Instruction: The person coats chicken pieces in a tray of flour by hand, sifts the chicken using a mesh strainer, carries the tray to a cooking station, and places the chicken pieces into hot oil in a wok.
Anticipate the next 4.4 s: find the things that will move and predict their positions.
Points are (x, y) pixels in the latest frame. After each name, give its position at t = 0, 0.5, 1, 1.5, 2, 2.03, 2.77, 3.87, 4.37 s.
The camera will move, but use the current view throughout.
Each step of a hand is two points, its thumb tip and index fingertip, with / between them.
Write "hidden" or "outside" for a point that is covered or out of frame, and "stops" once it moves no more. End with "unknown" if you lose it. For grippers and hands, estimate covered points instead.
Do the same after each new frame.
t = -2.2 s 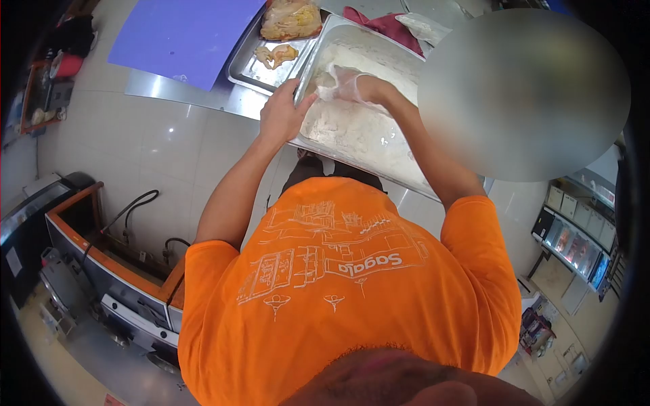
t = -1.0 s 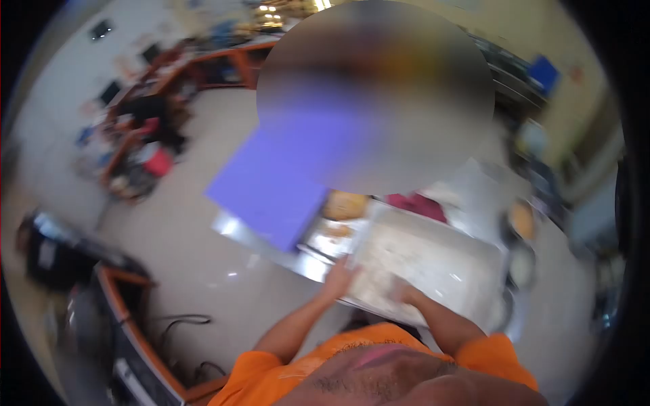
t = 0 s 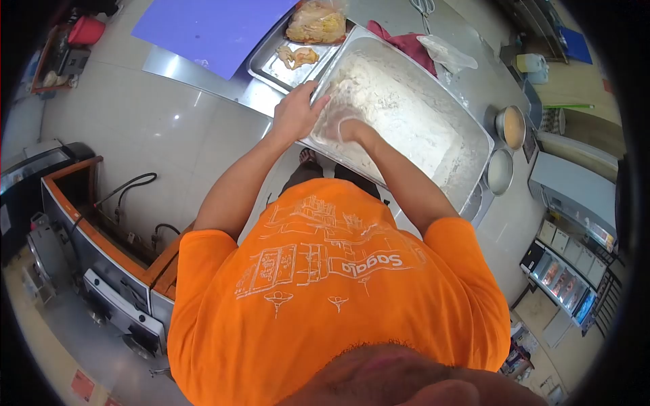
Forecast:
right hand: (323, 128)/(328, 109) (386, 109)/(386, 98) (375, 109)/(375, 99) (353, 108)/(354, 100) (342, 99)/(344, 88) (346, 94)/(350, 86) (360, 128)/(360, 128) (341, 145)/(345, 128) (349, 102)/(350, 88)

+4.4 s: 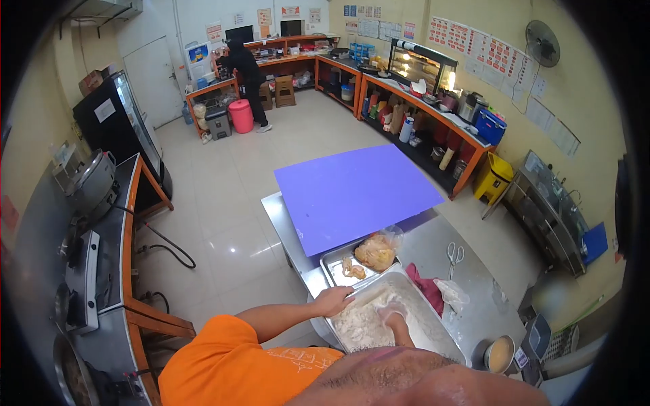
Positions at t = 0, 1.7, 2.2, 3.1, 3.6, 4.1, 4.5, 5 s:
large metal flour tray: (391, 320) (391, 320) (391, 320) (391, 320) (391, 320) (391, 320) (395, 339) (431, 364)
left hand: (353, 298)/(352, 292) (353, 298)/(351, 291) (352, 298)/(351, 292) (351, 298)/(351, 293) (353, 299)/(351, 291) (353, 298)/(351, 291) (354, 298)/(350, 293) (352, 341)/(351, 339)
right hand: (369, 316)/(375, 308) (395, 327)/(398, 332) (395, 372)/(394, 368) (373, 318)/(377, 314) (372, 345)/(375, 339) (395, 335)/(399, 334) (436, 387)/(442, 388) (502, 386)/(515, 373)

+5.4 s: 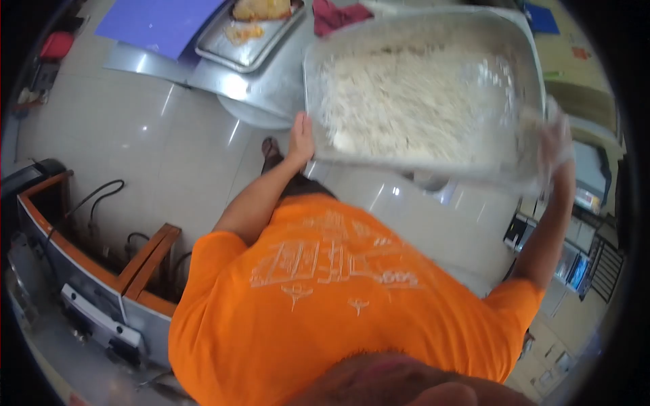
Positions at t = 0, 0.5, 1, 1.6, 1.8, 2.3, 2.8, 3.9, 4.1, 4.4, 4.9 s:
large metal flour tray: (421, 93) (398, 99) (376, 104) (375, 108) (375, 108) (375, 108) (375, 108) (375, 108) (375, 108) hidden hidden
left hand: (309, 115)/(310, 116) (275, 121)/(278, 121) (287, 80)/(282, 79) (134, 31)/(130, 26) (91, 4)/(90, 1) outside (121, 43)/(130, 36) (322, 179)/(327, 174) (384, 223)/(386, 218) (408, 232)/(408, 227) (455, 257)/(455, 254)
right hand: (540, 124)/(545, 107) (534, 133)/(539, 114) (455, 172)/(463, 172) (132, 24)/(132, 23) (75, 23)/(79, 14) (99, 12)/(109, 9) (111, 215)/(110, 214) (279, 276)/(276, 276) (294, 288)/(289, 286) (395, 307)/(392, 306) (452, 345)/(451, 345)

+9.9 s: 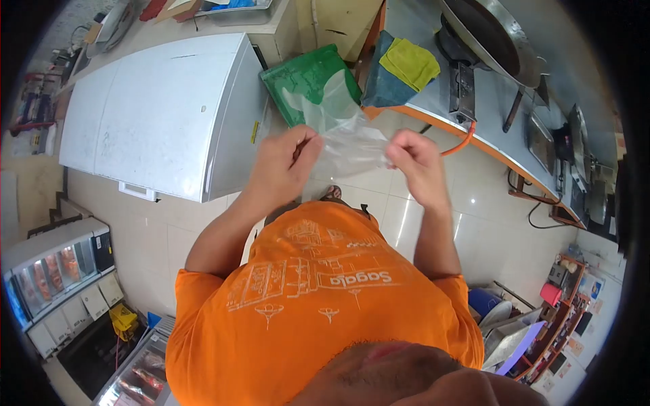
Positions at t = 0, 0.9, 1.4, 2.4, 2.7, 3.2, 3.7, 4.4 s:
left hand: (316, 143)/(312, 148) (337, 106)/(334, 101) (355, 42)/(357, 38) (384, 9)/(384, 11) outside outside outside outside
right hand: (386, 148)/(392, 157) (339, 104)/(331, 99) (370, 39)/(372, 28) outside outside outside outside outside

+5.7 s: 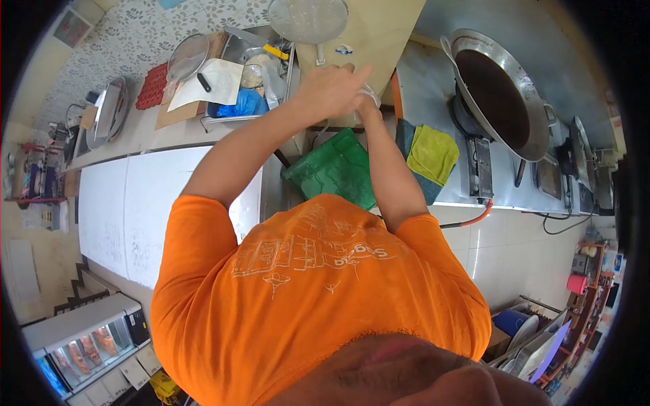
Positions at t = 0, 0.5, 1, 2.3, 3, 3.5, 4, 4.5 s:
mesh strainer with black handle: (308, 16) (308, 16) (308, 16) (304, 25) (508, 298) (528, 331) (543, 356) (549, 370)
left hand: (353, 91)/(359, 74) (390, 137)/(394, 129) (360, 134)/(349, 135) (225, 205)/(227, 205) unknown
right hand: (337, 74)/(336, 75) (342, 76)/(323, 85) (390, 66)/(362, 51) outside (549, 298)/(544, 298) (558, 335)/(555, 335) (537, 359)/(535, 361) (564, 361)/(562, 364)

